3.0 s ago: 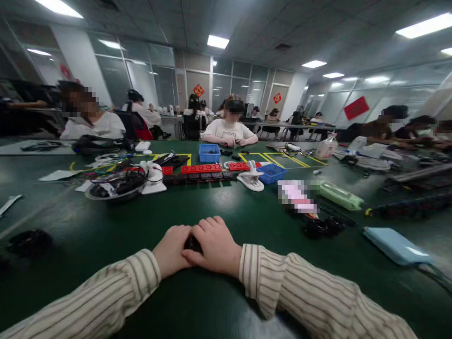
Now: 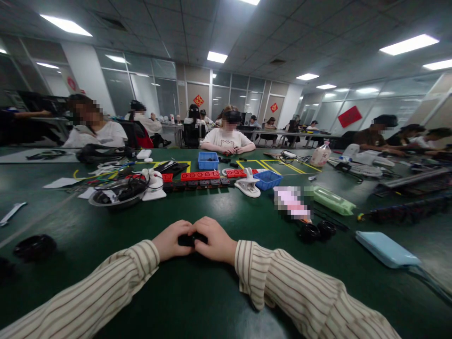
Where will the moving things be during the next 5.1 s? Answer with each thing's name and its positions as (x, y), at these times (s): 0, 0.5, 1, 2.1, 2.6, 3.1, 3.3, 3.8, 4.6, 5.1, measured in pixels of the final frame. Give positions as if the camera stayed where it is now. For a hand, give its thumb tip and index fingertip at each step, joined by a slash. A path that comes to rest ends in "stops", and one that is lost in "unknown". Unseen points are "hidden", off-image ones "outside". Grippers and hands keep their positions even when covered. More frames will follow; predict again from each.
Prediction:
left hand: (193, 248)/(195, 241) (200, 246)/(197, 231) (196, 252)/(200, 234) (199, 251)/(198, 234) (194, 252)/(200, 239) (195, 252)/(198, 238) (192, 253)/(198, 243) (196, 254)/(200, 235) (194, 255)/(199, 237) (197, 263)/(199, 232)
right hand: (194, 243)/(189, 238) (186, 239)/(195, 225) (195, 247)/(187, 240) (185, 248)/(193, 229) (196, 250)/(188, 244) (190, 249)/(191, 238) (195, 254)/(188, 251) (186, 251)/(193, 235) (188, 251)/(190, 236) (183, 255)/(190, 230)

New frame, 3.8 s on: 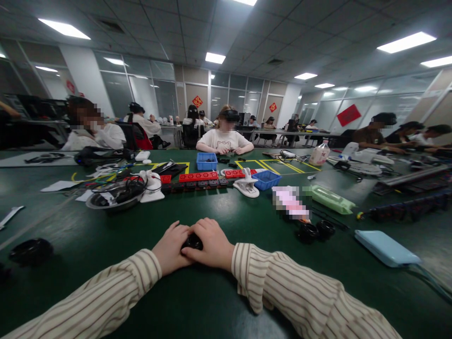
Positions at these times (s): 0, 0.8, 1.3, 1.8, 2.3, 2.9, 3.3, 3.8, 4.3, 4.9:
left hand: (193, 256)/(198, 237) (192, 257)/(196, 239) (195, 265)/(197, 234) (187, 258)/(199, 236) (191, 256)/(197, 238) (195, 261)/(194, 236) (189, 257)/(197, 239) (192, 254)/(194, 238) (193, 260)/(196, 235) (191, 252)/(191, 246)
right hand: (183, 253)/(190, 237) (185, 253)/(187, 237) (180, 257)/(187, 232) (190, 257)/(180, 245) (183, 254)/(188, 237) (180, 259)/(186, 234) (190, 256)/(181, 241) (183, 253)/(188, 236) (181, 257)/(185, 230) (193, 251)/(185, 245)

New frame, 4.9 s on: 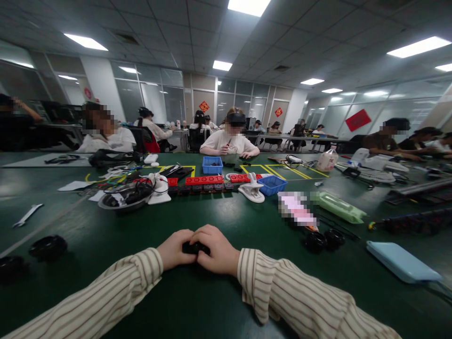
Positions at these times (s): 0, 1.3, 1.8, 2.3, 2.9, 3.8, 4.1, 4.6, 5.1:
left hand: (196, 256)/(197, 250) (203, 262)/(204, 241) (197, 261)/(199, 251) (203, 258)/(200, 244) unknown
right hand: (198, 255)/(191, 248) (188, 257)/(192, 237) (197, 259)/(193, 258) (191, 252)/(197, 237) (194, 258)/(188, 249) (198, 257)/(191, 255) (188, 258)/(196, 241) (199, 261)/(191, 256) (192, 253)/(198, 242)

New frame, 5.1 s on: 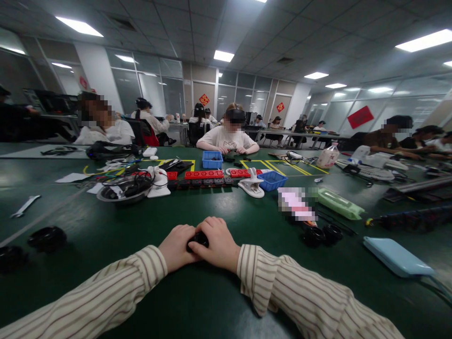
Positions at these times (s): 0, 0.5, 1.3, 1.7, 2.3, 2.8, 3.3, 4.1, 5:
round black plastic fitting: (198, 242) (193, 249) (191, 249) (198, 244) (193, 249) (197, 246) (194, 252) (190, 252) (191, 255)
left hand: (201, 253)/(199, 241) (199, 255)/(202, 245) (196, 261)/(202, 247) (200, 260)/(200, 240) (194, 259)/(196, 250) (202, 260)/(200, 244) (198, 263)/(201, 246) (194, 261)/(198, 252) (192, 264)/(200, 251)
right hand: (191, 245)/(197, 235) (195, 256)/(194, 258) (196, 262)/(191, 261) (193, 252)/(196, 239) (197, 258)/(188, 253) (192, 248)/(195, 240) (193, 260)/(185, 254) (196, 262)/(189, 262) (195, 263)/(188, 262)

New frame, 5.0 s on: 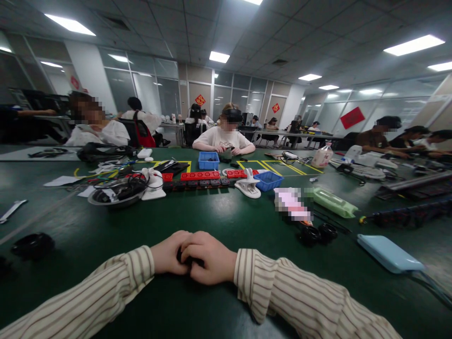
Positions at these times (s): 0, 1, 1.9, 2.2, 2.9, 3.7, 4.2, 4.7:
left hand: (188, 268)/(197, 254) (186, 270)/(194, 255) (189, 266)/(195, 255) (195, 274)/(199, 245) (190, 270)/(198, 251) (187, 269)/(197, 253) (195, 278)/(198, 246) (190, 269)/(198, 255)
right hand: (191, 266)/(183, 266) (191, 268)/(184, 268) (191, 268)/(185, 269) (181, 269)/(184, 249) (187, 273)/(181, 262) (190, 266)/(185, 267) (179, 265)/(189, 245) (191, 269)/(184, 272)

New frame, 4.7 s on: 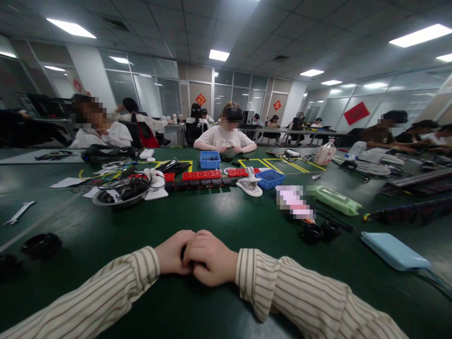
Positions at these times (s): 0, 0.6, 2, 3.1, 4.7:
left hand: (193, 267)/(200, 254) (193, 265)/(201, 249) (197, 269)/(202, 248) (198, 278)/(202, 243) (198, 268)/(203, 247)
right hand: (194, 267)/(187, 270) (187, 261)/(190, 252) (189, 268)/(185, 257) (186, 263)/(194, 240) (194, 269)/(184, 259)

